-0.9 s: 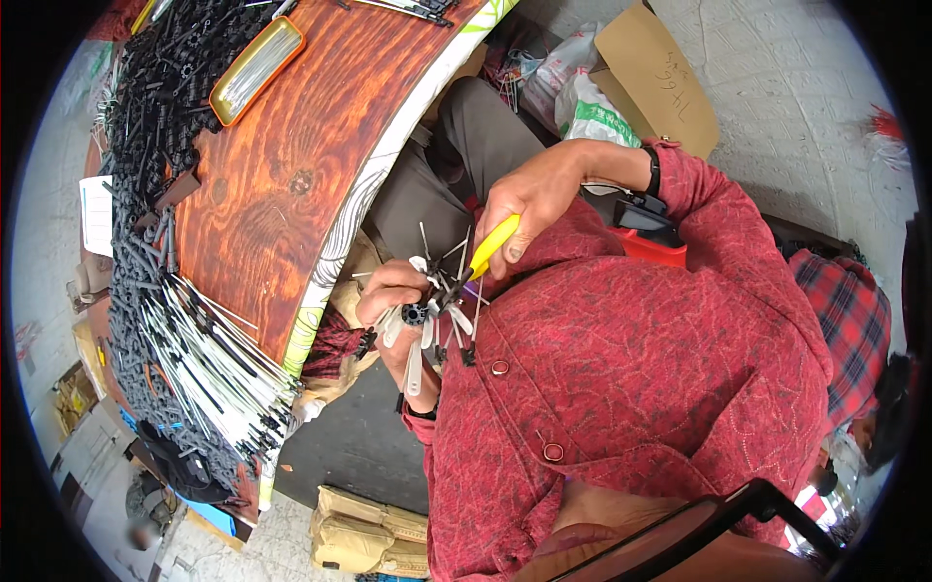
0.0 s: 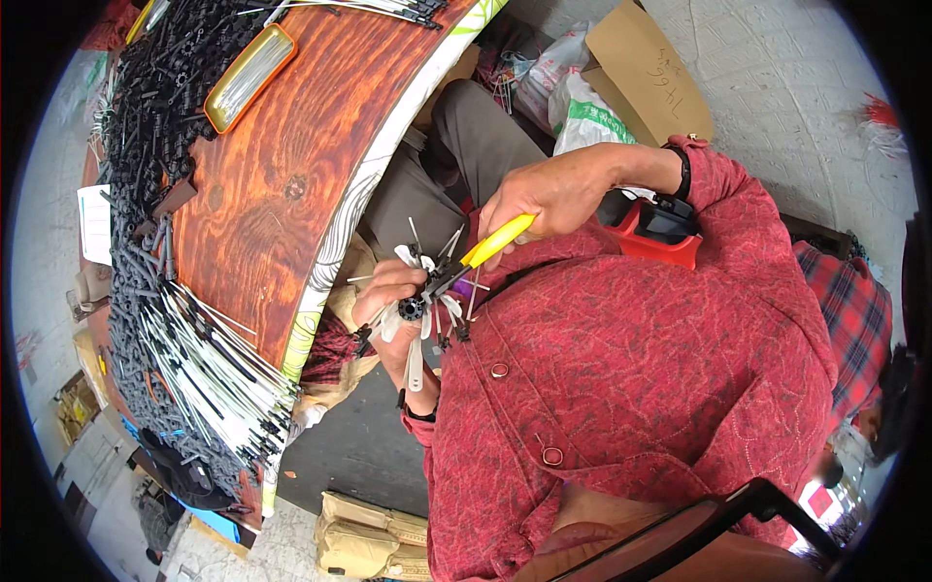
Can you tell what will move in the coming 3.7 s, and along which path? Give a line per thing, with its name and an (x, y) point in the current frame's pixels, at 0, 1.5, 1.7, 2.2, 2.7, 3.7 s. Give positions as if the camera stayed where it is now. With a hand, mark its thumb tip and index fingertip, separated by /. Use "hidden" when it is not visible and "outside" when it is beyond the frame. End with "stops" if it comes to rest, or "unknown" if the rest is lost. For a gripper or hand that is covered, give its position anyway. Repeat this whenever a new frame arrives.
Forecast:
yellow-handled pliers: (479, 255) (479, 262) (480, 261) (499, 280) (497, 255) (497, 243)
left hand: (436, 300)/(409, 293) (431, 315)/(413, 288) (432, 299)/(419, 292) (437, 337)/(426, 302) (434, 335)/(423, 301) (442, 313)/(429, 273)
right hand: (523, 252)/(494, 268) (528, 267)/(506, 284) (521, 267)/(513, 280) (493, 251)/(542, 256) (518, 255)/(542, 254) (534, 268)/(537, 232)

